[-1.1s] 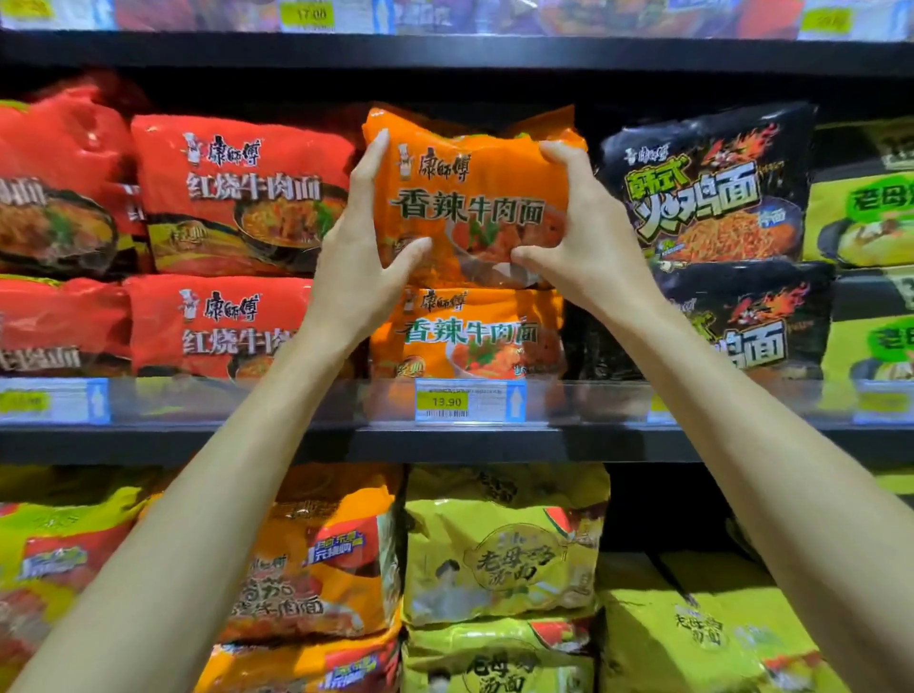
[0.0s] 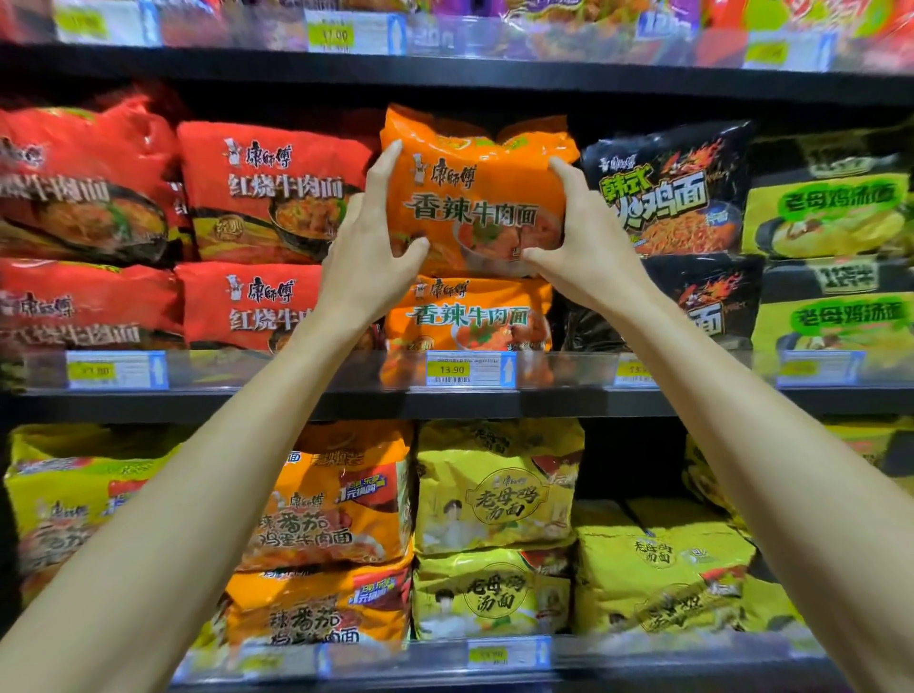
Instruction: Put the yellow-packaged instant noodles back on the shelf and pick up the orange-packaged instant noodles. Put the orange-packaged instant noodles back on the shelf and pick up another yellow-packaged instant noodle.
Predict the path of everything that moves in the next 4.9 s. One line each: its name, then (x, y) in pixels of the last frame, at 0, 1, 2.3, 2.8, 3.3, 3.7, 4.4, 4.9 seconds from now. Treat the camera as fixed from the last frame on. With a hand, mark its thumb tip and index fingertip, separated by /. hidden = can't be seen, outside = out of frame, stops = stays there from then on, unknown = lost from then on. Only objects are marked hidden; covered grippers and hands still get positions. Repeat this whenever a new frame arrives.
orange spicy beef instant noodle pack: (480, 197) (479, 224) stops
left hand: (423, 235)/(395, 143) (422, 500)/(419, 436) outside outside outside outside outside outside
right hand: (528, 248)/(559, 153) (525, 566)/(516, 478) outside outside outside outside outside outside

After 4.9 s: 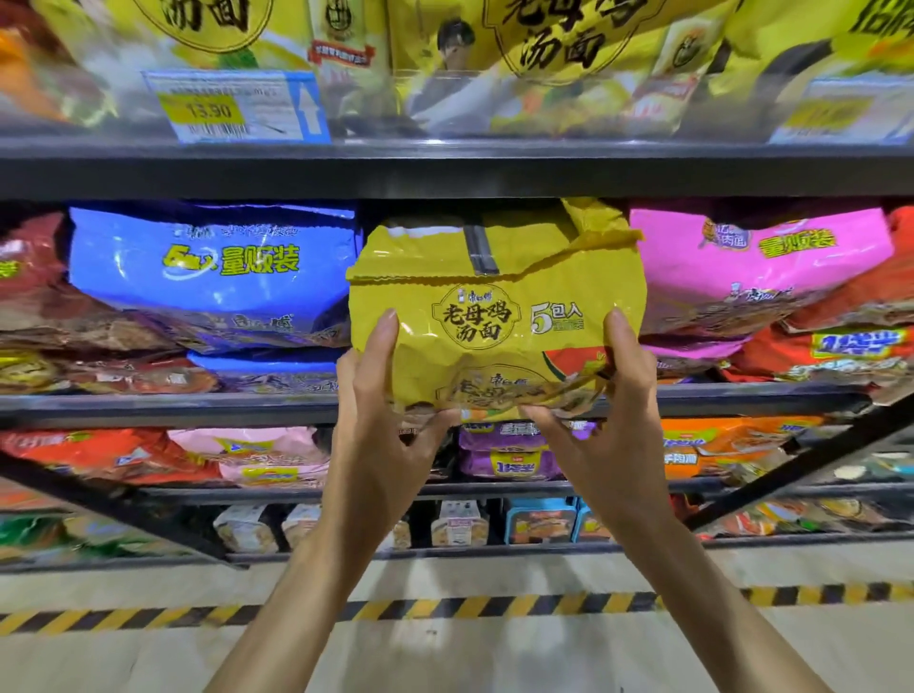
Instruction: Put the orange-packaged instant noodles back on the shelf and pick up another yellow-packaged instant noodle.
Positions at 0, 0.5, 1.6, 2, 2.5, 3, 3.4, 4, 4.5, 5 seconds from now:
yellow chicken soup instant noodle pack: (494, 317) (482, 363) hidden hidden hidden hidden hidden outside outside outside
right hand: (526, 400)/(602, 311) (532, 459)/(625, 320) unknown

